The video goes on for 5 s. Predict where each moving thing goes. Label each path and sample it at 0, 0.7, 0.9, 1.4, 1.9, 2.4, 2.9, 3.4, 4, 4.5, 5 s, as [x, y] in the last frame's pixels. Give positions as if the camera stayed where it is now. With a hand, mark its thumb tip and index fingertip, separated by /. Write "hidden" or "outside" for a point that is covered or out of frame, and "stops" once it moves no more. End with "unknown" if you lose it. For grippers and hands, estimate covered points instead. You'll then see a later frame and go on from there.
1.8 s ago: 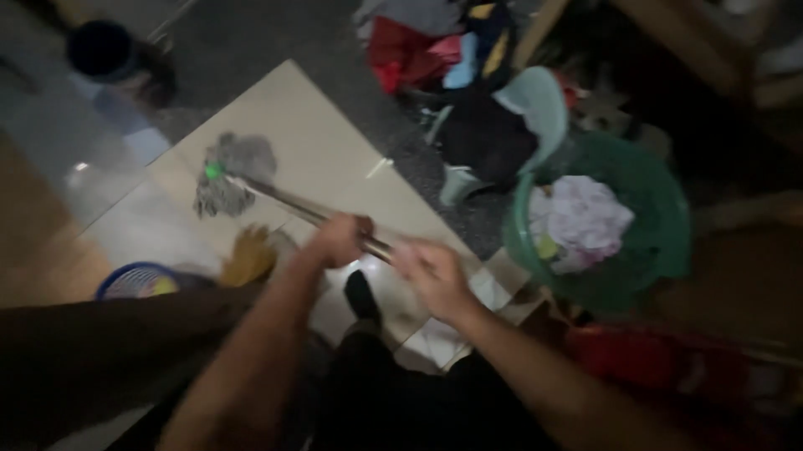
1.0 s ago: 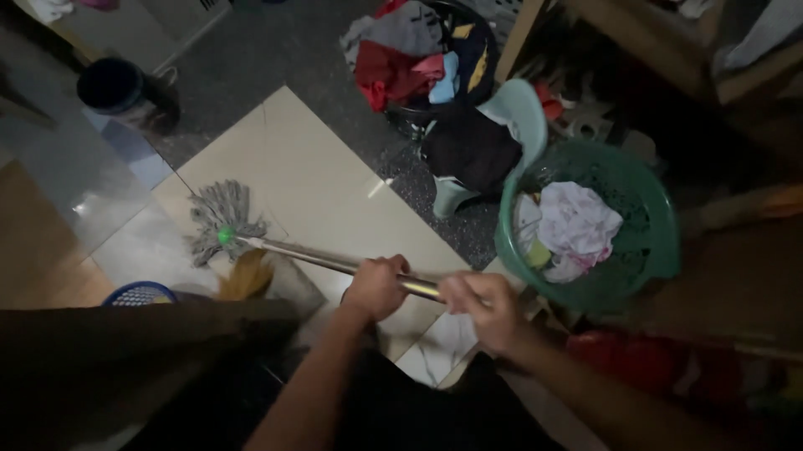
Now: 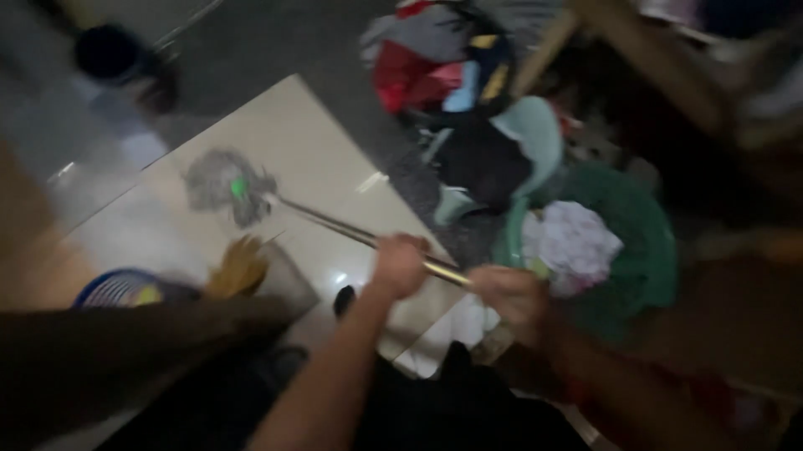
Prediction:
grey string mop with metal handle: [324, 220] [294, 161] [183, 94] [303, 134] [331, 133] [181, 73] [379, 172] [336, 160] [270, 147] [485, 303] [278, 102]
left hand: [425, 263]/[423, 254] [373, 223]/[376, 215] [265, 155]/[265, 139] [410, 190]/[407, 184] [449, 205]/[440, 192] [278, 128]/[273, 117] [483, 245]/[478, 234] [411, 227]/[411, 215] [348, 201]/[348, 194] [602, 437]/[595, 418] [348, 173]/[345, 150]
right hand: [485, 283]/[476, 288] [408, 232]/[400, 234] [256, 146]/[254, 151] [457, 191]/[448, 188] [502, 185]/[497, 203] [282, 99]/[277, 113] [567, 260]/[554, 263] [467, 241]/[456, 242] [374, 212]/[369, 227] outside [343, 154]/[343, 171]

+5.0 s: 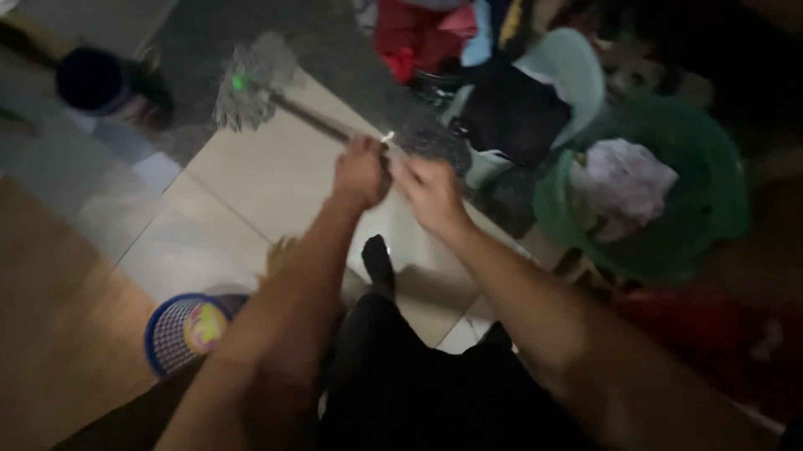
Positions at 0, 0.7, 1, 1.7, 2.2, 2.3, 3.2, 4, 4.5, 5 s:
grey string mop with metal handle: [307, 118] [546, 285] [484, 234] [423, 186] [505, 237] [448, 201] [509, 202] [256, 44] [494, 199] [349, 101]
left hand: [393, 174]/[383, 148] [702, 414]/[693, 394] [564, 327]/[563, 313] [498, 250]/[491, 237] [605, 338]/[610, 306] [537, 292]/[530, 269] [630, 307]/[616, 288] [332, 117]/[334, 100] [604, 299]/[592, 280] [434, 177]/[435, 161]
right hand: [399, 167]/[400, 184] outside [651, 352]/[630, 367] [550, 267]/[546, 287] [697, 366]/[667, 360] [603, 323]/[583, 322] [714, 327]/[694, 317] [326, 106]/[334, 112] [681, 319]/[659, 323] [478, 168]/[475, 196]

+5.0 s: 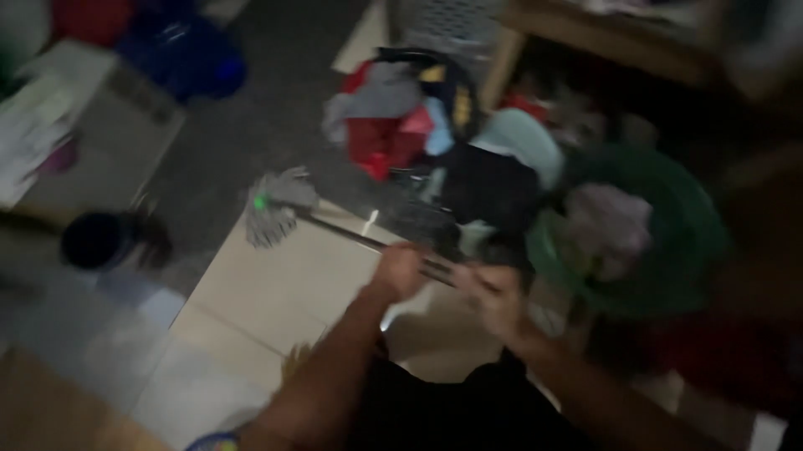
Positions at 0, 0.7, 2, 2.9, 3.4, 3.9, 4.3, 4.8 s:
grey string mop with metal handle: [339, 232] [346, 236] [244, 228] [148, 208] [247, 221] [383, 249] [135, 199] [254, 220]
left hand: [429, 275]/[426, 260] [454, 286]/[437, 279] [360, 263]/[359, 254] [253, 236]/[246, 209] [363, 256]/[359, 251] [540, 307]/[536, 294] [244, 241]/[230, 216] [369, 250]/[368, 229]
right hand: [466, 271]/[469, 295] [488, 281]/[481, 283] [350, 265]/[351, 264] [223, 225]/[237, 237] [352, 247]/[355, 254] [583, 288]/[570, 308] [216, 221]/[234, 232] [373, 251]/[377, 258]

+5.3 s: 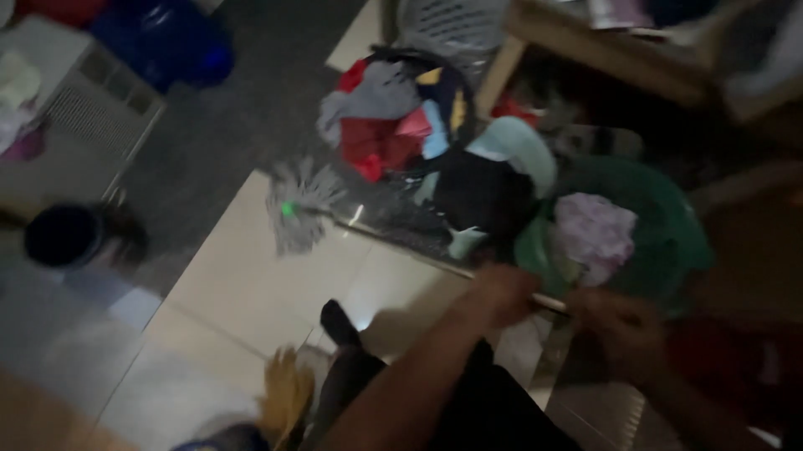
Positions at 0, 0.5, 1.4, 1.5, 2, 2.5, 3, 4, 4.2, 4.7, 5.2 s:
grey string mop with metal handle: [395, 246] [289, 62] [426, 234] [387, 220] [111, 127] [316, 182] [376, 216] [336, 212] [430, 247] [241, 190] [132, 186]
left hand: [528, 310]/[522, 299] [353, 137]/[338, 91] [580, 309]/[571, 298] [529, 286]/[519, 273] [221, 155]/[213, 135] [445, 230]/[445, 220] [506, 268]/[499, 259] [467, 264]/[451, 255] [580, 293]/[573, 282] [356, 231]/[356, 227] [241, 213]/[238, 198]
right hand: [590, 297]/[573, 316] [333, 90]/[340, 106] [627, 294]/[616, 316] [566, 272]/[556, 288] [189, 129]/[202, 149] [482, 199]/[480, 221] [553, 248]/[549, 275] [490, 248]/[486, 264] [647, 279]/[633, 294] [365, 217]/[376, 234] [215, 207]/[234, 216]

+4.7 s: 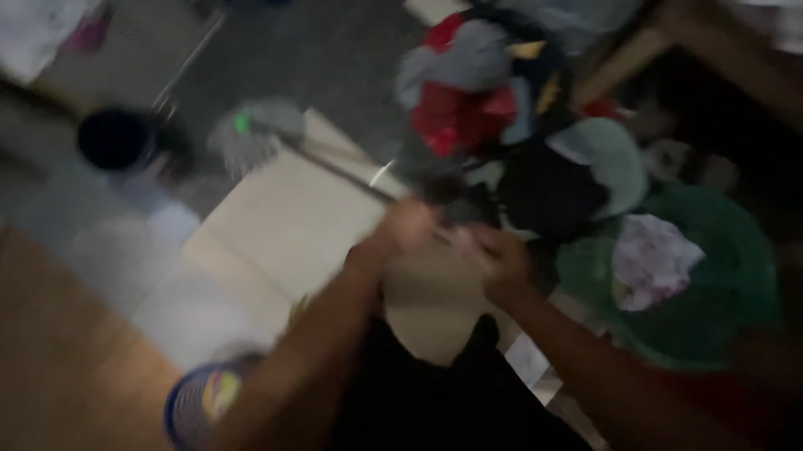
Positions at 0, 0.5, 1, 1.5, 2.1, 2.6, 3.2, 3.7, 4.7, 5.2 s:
grey string mop with metal handle: [329, 168] [224, 147] [526, 314] [340, 241] [260, 210] [554, 360] [298, 197] [434, 302] [441, 233] [571, 370]
left hand: [431, 230]/[431, 224] [322, 189]/[320, 171] [692, 410]/[687, 382] [438, 287]/[434, 266] [369, 246]/[357, 215] outside/[711, 444] [379, 255]/[372, 209] [502, 356]/[505, 322] [470, 285]/[465, 249] outside/[641, 435]
right hand: [464, 235]/[468, 253] [314, 194]/[328, 204] [767, 421]/[740, 430] [473, 311]/[470, 321] [365, 269]/[370, 272] outside [380, 261]/[386, 269] [562, 424]/[553, 410] [520, 336]/[513, 343] outside

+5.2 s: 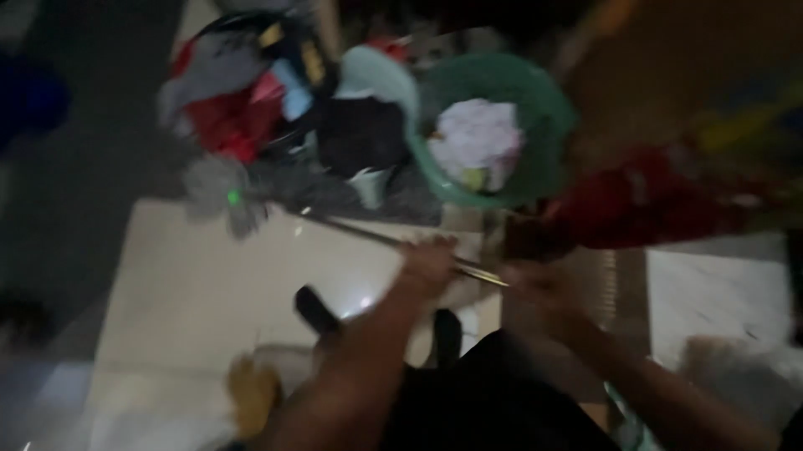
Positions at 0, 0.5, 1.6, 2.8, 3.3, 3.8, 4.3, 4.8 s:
grey string mop with metal handle: [349, 229] [352, 220] [408, 234] [374, 221] [158, 175] [18, 152] [262, 160] [11, 133]
left hand: [458, 278]/[453, 247] [446, 264]/[456, 250] [552, 288]/[555, 247] [496, 274]/[506, 248] [288, 200]/[282, 168] [170, 183]/[162, 158] [414, 173]/[414, 164] [163, 161]/[160, 141]
right hand: [517, 278]/[505, 275] [523, 277]/[516, 290] [615, 280]/[592, 287] [552, 279]/[547, 284] [285, 178]/[307, 195] [112, 153]/[132, 171] [447, 143]/[438, 163] [124, 134]/[126, 148]

